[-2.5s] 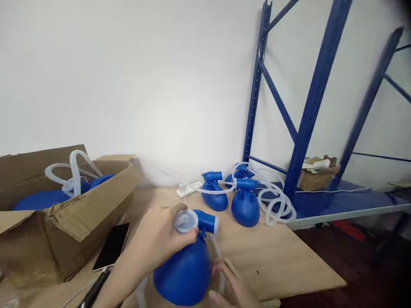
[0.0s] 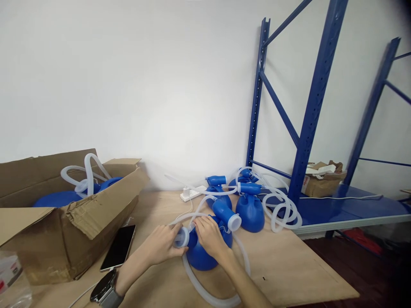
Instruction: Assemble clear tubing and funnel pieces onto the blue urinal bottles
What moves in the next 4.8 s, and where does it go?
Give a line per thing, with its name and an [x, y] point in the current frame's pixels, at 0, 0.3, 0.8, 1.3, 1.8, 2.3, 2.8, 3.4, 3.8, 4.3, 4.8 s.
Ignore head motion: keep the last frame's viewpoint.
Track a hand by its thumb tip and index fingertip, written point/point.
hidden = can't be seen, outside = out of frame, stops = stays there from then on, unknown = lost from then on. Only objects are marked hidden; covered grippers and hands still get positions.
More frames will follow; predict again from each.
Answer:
blue urinal bottle: [207, 248] [208, 250] [208, 247] [208, 247] [208, 246] [206, 246] [207, 247] [207, 245] [207, 240] stops
blue funnel piece with handle: [223, 212] [223, 212] [223, 212] [223, 212] [223, 212] [223, 212] [223, 212] [223, 212] [224, 214] [234, 221] [222, 214]
clear corrugated tubing with connector cap: [222, 302] [205, 297] [220, 301] [216, 304] stops
translucent funnel lid with tab: [234, 222] [234, 222] [234, 222] [234, 222] [234, 222] [234, 222] [234, 222] [234, 222] [232, 225] [248, 234] [238, 226]
left hand: [185, 247]/[182, 231] [187, 244]/[182, 234] [163, 233]/[162, 223] [188, 243]/[184, 242] [190, 239]/[182, 245] [187, 239]/[181, 246] [191, 230]/[181, 242] [192, 232]/[181, 242] [185, 222]/[187, 216] [210, 219]/[211, 209] [219, 237]/[214, 227]
right hand: [197, 223]/[191, 224] [194, 224]/[193, 210] [195, 221]/[195, 226] [195, 222]/[195, 228] [195, 223]/[195, 228] [193, 225]/[195, 232] [192, 224]/[193, 229] [192, 224]/[192, 227] [228, 229]/[242, 210] [236, 229]/[245, 221] [226, 221]/[233, 214]

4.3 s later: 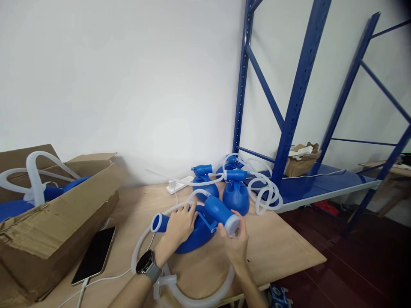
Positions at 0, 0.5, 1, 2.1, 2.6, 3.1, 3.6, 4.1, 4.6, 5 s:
blue urinal bottle: [191, 233] [191, 233] [178, 228] [163, 235] [163, 238] [172, 231] [173, 229] [174, 233] stops
blue funnel piece with handle: [219, 212] [206, 208] [191, 201] [190, 209] [188, 207] [180, 199] stops
translucent funnel lid with tab: [232, 225] [222, 220] [208, 211] [220, 228] [224, 224] [187, 195] [194, 201] [184, 208] [196, 198] [192, 204]
white gasket ring: hidden hidden hidden hidden [224, 223] [187, 195] [194, 202] [186, 208] [182, 206] [180, 207]
left hand: [195, 212]/[196, 201] [204, 230]/[199, 220] [191, 219]/[189, 214] [182, 224]/[185, 220] [181, 223]/[184, 218] [176, 214]/[180, 207] [188, 222]/[189, 209] [191, 224]/[193, 211] [177, 212]/[182, 203] [174, 209]/[176, 203]
right hand: [221, 220]/[231, 210] [210, 214]/[218, 206] [206, 207]/[210, 202] [216, 233]/[219, 208] [221, 214]/[221, 205] [191, 192]/[184, 191] [199, 196]/[191, 196] [189, 207]/[181, 207] [195, 199]/[192, 192] [185, 210]/[187, 198]

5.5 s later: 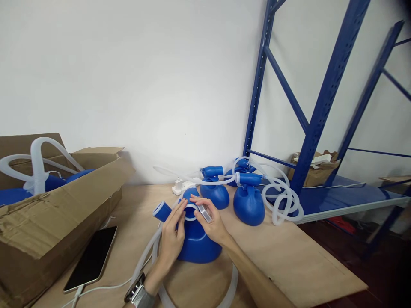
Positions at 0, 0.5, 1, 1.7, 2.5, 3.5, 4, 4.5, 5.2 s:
blue funnel piece with handle: [191, 203] [190, 205] [188, 213] [187, 220] [183, 210] [186, 211] [186, 209] [180, 208] [183, 212]
clear corrugated tubing with connector cap: [227, 299] [227, 299] [218, 299] [214, 292] [211, 295] [217, 284] [217, 283] [215, 286] [220, 286]
translucent funnel lid with tab: [205, 213] [204, 216] [211, 205] [211, 211] [212, 209] [213, 207] [215, 194] hidden hidden
white gasket ring: [190, 212] [186, 215] [174, 231] [168, 235] [162, 221] hidden hidden hidden [166, 220]
left hand: [184, 214]/[189, 202] [188, 218]/[189, 201] [184, 227]/[172, 212] [180, 232]/[172, 217] [173, 209]/[171, 207] [182, 216]/[183, 214] [189, 218]/[186, 216] [182, 214]/[175, 206] [175, 211]/[173, 205]
right hand: [196, 211]/[196, 206] [192, 217]/[193, 210] [208, 194]/[204, 193] [202, 210]/[199, 200] [203, 201]/[199, 205] [213, 192]/[209, 197] [215, 178]/[209, 177] [215, 201]/[214, 196] [193, 206]/[199, 207]

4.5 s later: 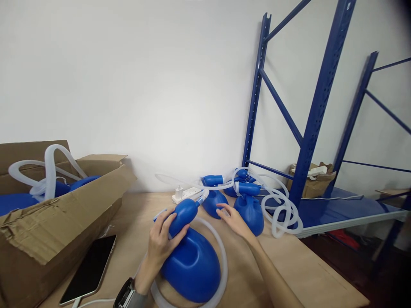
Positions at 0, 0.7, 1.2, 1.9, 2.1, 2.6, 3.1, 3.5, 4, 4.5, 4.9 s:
clear corrugated tubing with connector cap: [216, 297] [222, 293] [218, 302] [211, 307] [230, 296] stops
translucent funnel lid with tab: hidden hidden hidden [232, 238] [232, 238] [232, 238] [232, 238] [232, 238] [226, 238] [182, 227] [178, 223]
white gasket ring: hidden [168, 227] [169, 230] [157, 222] [162, 220] [173, 221] [159, 217] [162, 217] [172, 219] [182, 222] hidden
left hand: [184, 222]/[177, 214] [177, 219]/[175, 213] [182, 222]/[177, 217] [168, 213]/[159, 209] [170, 212]/[162, 209] [186, 219]/[177, 206] [170, 210]/[162, 203] [175, 211]/[163, 203] [186, 220]/[173, 207] [189, 226]/[178, 209] [186, 223]/[178, 208]
right hand: [215, 210]/[214, 206] [195, 215]/[200, 216] [194, 219]/[213, 221] [207, 214]/[203, 217] [208, 220]/[202, 208] [200, 220]/[196, 206] [226, 199]/[213, 201] [220, 206]/[218, 209] [226, 240]/[225, 231] [196, 223]/[188, 209] [191, 227]/[197, 197]

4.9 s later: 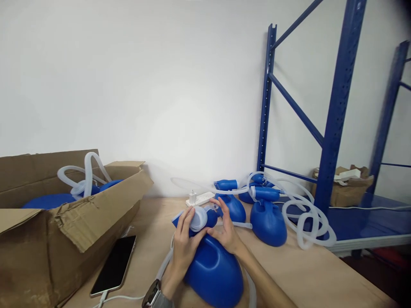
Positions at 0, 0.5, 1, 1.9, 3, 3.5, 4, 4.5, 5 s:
blue funnel piece with handle: [206, 218] [210, 223] [219, 222] [221, 218] [216, 221] [224, 222] [214, 219] [220, 223] [203, 238]
translucent funnel lid with tab: [198, 218] [202, 221] [210, 219] [215, 209] [214, 213] [229, 208] [211, 200] [221, 203] [206, 216]
left hand: [203, 225]/[194, 210] [207, 230]/[196, 217] [205, 228]/[205, 207] [225, 219]/[222, 200] [205, 216]/[206, 191] [217, 215]/[227, 205] [209, 198]/[211, 193] [216, 206]/[222, 196] [204, 220]/[214, 209]
right hand: [208, 229]/[212, 199] [205, 246]/[208, 207] [214, 230]/[223, 202] [219, 222]/[224, 204] [209, 234]/[209, 210] [219, 224]/[220, 205] [226, 233]/[215, 203] [233, 219]/[214, 208] [216, 219]/[211, 205]

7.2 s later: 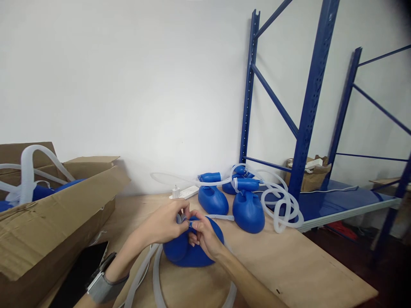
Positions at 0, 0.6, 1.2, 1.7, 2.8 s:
blue funnel piece with handle: [177, 241] [177, 246] [179, 258] [178, 260] [153, 193]
translucent funnel lid with tab: [180, 218] [181, 219] [171, 250] [170, 248] [136, 181]
left hand: [188, 221]/[187, 220] [184, 222]/[189, 219] [184, 234]/[186, 234] [187, 232]/[187, 236] [153, 183]/[150, 170]
right hand: [191, 224]/[189, 219] [190, 225]/[190, 220] [193, 230]/[195, 231] [193, 232]/[195, 233] [205, 209]/[200, 203]

